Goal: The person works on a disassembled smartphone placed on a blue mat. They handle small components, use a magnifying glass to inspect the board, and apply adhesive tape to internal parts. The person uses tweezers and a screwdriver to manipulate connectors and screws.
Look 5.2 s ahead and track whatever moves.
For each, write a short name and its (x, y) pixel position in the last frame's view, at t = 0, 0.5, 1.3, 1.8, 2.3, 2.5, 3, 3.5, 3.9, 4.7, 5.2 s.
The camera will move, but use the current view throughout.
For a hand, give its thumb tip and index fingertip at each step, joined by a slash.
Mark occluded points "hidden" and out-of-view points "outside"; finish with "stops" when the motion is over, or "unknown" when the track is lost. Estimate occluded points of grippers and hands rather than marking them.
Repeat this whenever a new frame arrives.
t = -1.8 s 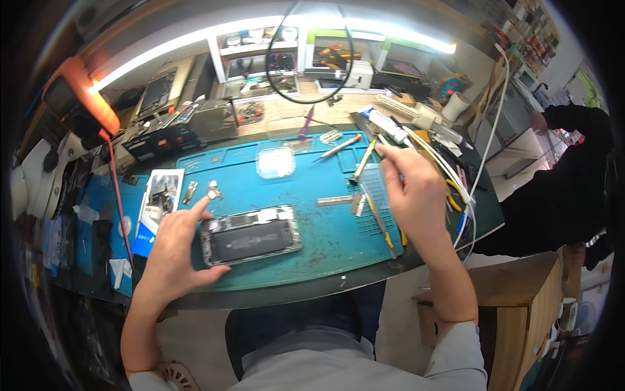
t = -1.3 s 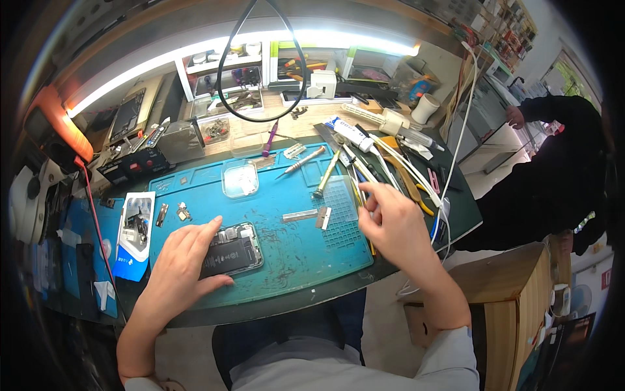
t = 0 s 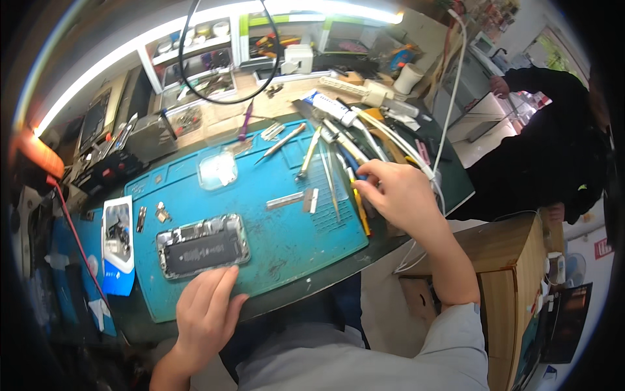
roll of amber tape: hidden hidden hidden (309, 344) (323, 334) (313, 336) (315, 332) (316, 317) (315, 319) (337, 281) (334, 275)
pink thread snips: (423, 152) (423, 152) (423, 152) (423, 152) (423, 152) (423, 152) (426, 148) (479, 195) (365, 313) (355, 318) (343, 314)
left hand: (244, 294)/(238, 268) (332, 319)/(348, 303) (242, 372)/(232, 365) (282, 346)/(300, 337) (312, 331)/(325, 331) (302, 329)/(317, 333) (306, 324)/(321, 328) (284, 334)/(317, 322) (287, 335)/(311, 322) (311, 301)/(301, 288) (306, 290)/(296, 276)
right hand: (367, 180)/(374, 181) (318, 343)/(311, 334) (313, 235)/(311, 226) (344, 339)/(338, 341) (409, 142)/(403, 125) (431, 121)/(425, 116) (429, 146)/(436, 146) (482, 188)/(479, 191) (351, 334)/(326, 303) (328, 312)/(332, 300) (320, 302)/(324, 291)

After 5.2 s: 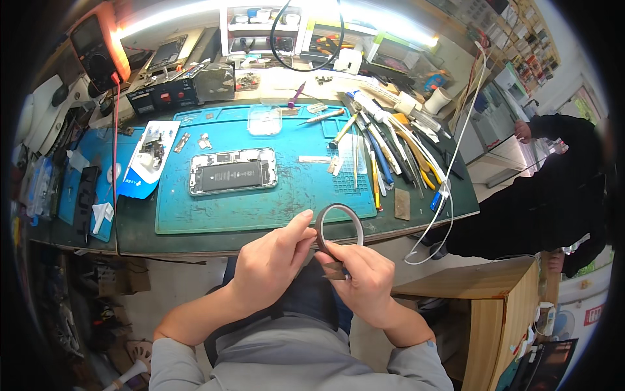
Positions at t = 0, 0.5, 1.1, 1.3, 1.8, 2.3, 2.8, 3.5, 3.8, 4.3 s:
roll of amber tape: (339, 231) (333, 223) (319, 214) (319, 195) (305, 190) (316, 198) (317, 202) (346, 179) stops
strip of amber tape: hidden hidden hidden hidden (309, 167) (316, 176) (319, 175) (230, 132) (180, 164) (174, 171)
pink thread snips: (338, 271) (344, 257) (330, 253) (335, 244) (306, 231) (349, 201) (342, 204) (367, 156) (374, 142) (374, 142)
left hand: (309, 240)/(308, 211) (302, 228)/(290, 182) (299, 211)/(305, 191) (299, 194)/(310, 173) (288, 153)/(303, 129) (294, 168)/(320, 138) (300, 163)/(322, 127) (219, 116)/(219, 90) (165, 156)/(159, 131) (165, 172)/(155, 147)
right hand: (319, 256)/(327, 242) (317, 252)/(325, 235) (303, 240)/(313, 224) (308, 232)/(317, 215) (305, 229)/(309, 215) (337, 210)/(346, 195) (318, 209)/(326, 191) (374, 139)/(385, 124) (252, 151)/(250, 145) (186, 172)/(190, 168)

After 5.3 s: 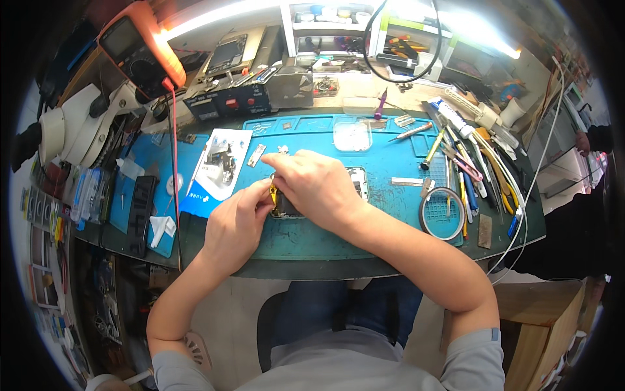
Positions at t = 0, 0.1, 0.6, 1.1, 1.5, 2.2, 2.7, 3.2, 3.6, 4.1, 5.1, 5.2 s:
roll of amber tape: (442, 213) (442, 213) (442, 213) (442, 213) (442, 213) (442, 213) (456, 196) (486, 151) (481, 149) (480, 148) stops
copper and silver precision screwdriver: (413, 132) (413, 132) (413, 132) (413, 132) (413, 132) (413, 132) (413, 132) (413, 132) (413, 132) (413, 132) (430, 162) (427, 153)
left hand: (267, 205)/(267, 180) (268, 206)/(267, 183) (269, 209)/(271, 186) (257, 218)/(256, 184) (252, 213)/(252, 176) (242, 230)/(264, 191) (332, 218)/(336, 159) (343, 228)/(354, 173) (343, 159)/(346, 107) (334, 169)/(336, 104) (328, 243)/(345, 167) (327, 242)/(345, 168)
right hand: (277, 179)/(267, 161) (276, 180)/(265, 161) (279, 184)/(269, 167) (282, 173)/(273, 163) (298, 188)/(279, 179) (392, 163)/(369, 141) (456, 225)/(457, 213) (467, 171)/(469, 165) (480, 154)/(480, 148) (454, 132)/(456, 128) (431, 164)/(419, 140) (422, 154)/(419, 121)

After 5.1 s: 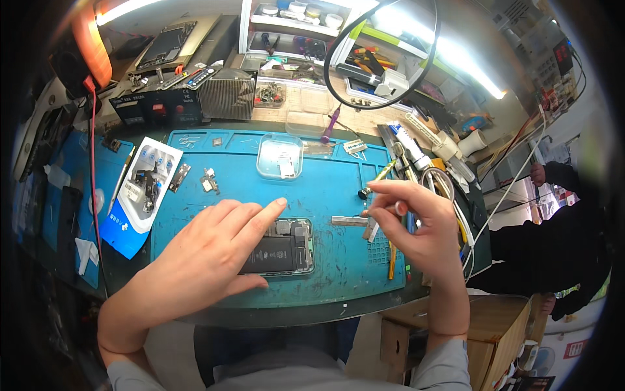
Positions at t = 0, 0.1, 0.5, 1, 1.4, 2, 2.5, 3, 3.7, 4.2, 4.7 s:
copper and silver precision screwdriver: (383, 208) (381, 201) (335, 238) (332, 245) (330, 246) (334, 244) (339, 241) (340, 238) (339, 220) stops
left hand: (259, 285)/(280, 205) (258, 283)/(280, 205) (272, 268)/(298, 222) (276, 268)/(309, 256) (277, 271)/(305, 256) (307, 265)/(333, 203) (314, 257)/(338, 192) (302, 267)/(305, 240) (299, 243)/(306, 231) (294, 232)/(299, 224) (277, 212)/(281, 204)
right hand: (382, 208)/(373, 181) (373, 197)/(377, 160) (317, 243)/(327, 199) (310, 254)/(315, 218) (308, 257)/(312, 227) (308, 268)/(299, 235) (322, 253)/(306, 215) (331, 241)/(329, 192) (330, 220)/(326, 179) (315, 240)/(316, 198) (327, 224)/(319, 187)

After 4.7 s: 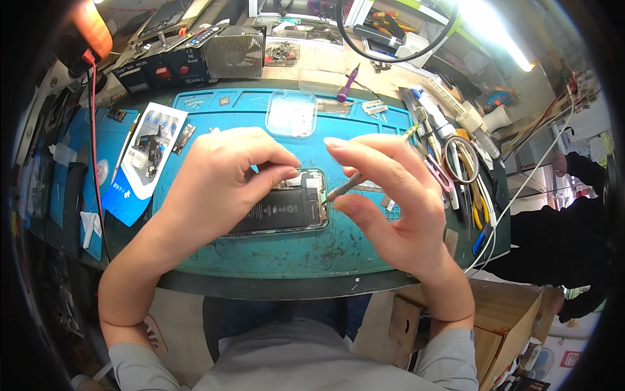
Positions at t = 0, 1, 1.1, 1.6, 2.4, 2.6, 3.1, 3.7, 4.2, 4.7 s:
copper and silver precision screwdriver: (351, 183) (352, 175) (349, 177) (346, 180) (354, 182) (351, 182) (348, 185) (345, 189) (360, 182) (359, 151)
left hand: (286, 173)/(290, 163) (302, 180)/(316, 161) (306, 188)/(325, 131) (325, 208)/(330, 168) (297, 191)/(305, 180) (298, 191)/(307, 180) (323, 218)/(342, 153) (327, 213)/(351, 142) (309, 211)/(306, 193) (301, 189)/(304, 182)
right hand: (340, 184)/(330, 140) (338, 182)/(327, 130) (333, 190)/(322, 133) (334, 185)/(325, 130) (339, 185)/(335, 125) (336, 187)/(329, 131) (324, 221)/(303, 176) (331, 206)/(317, 149) (347, 184)/(355, 125) (351, 153)/(358, 97)

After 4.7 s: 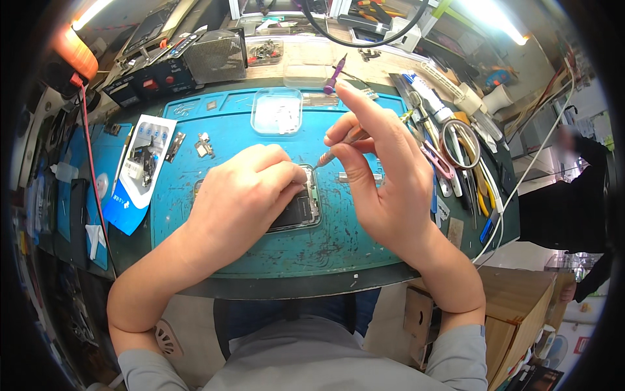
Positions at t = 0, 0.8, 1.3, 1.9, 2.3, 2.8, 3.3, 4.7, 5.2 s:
copper and silver precision screwdriver: (344, 143) (336, 154) (328, 155) (323, 155) (324, 150) (342, 144) (340, 134) (341, 122) (348, 122)
left hand: (293, 187)/(295, 179) (298, 185)/(307, 168) (311, 177)/(321, 114) (314, 181)/(329, 111) (322, 181)/(318, 141) (300, 186)/(297, 171) (292, 190)/(298, 180) (306, 172)/(305, 148) (297, 190)/(303, 178)
right hand: (337, 145)/(336, 86) (316, 167)/(305, 112) (318, 165)/(290, 116) (317, 167)/(296, 107) (326, 161)/(296, 103) (330, 148)/(335, 77) (335, 141)/(333, 77) (320, 129)/(319, 68) (340, 122)/(342, 65)

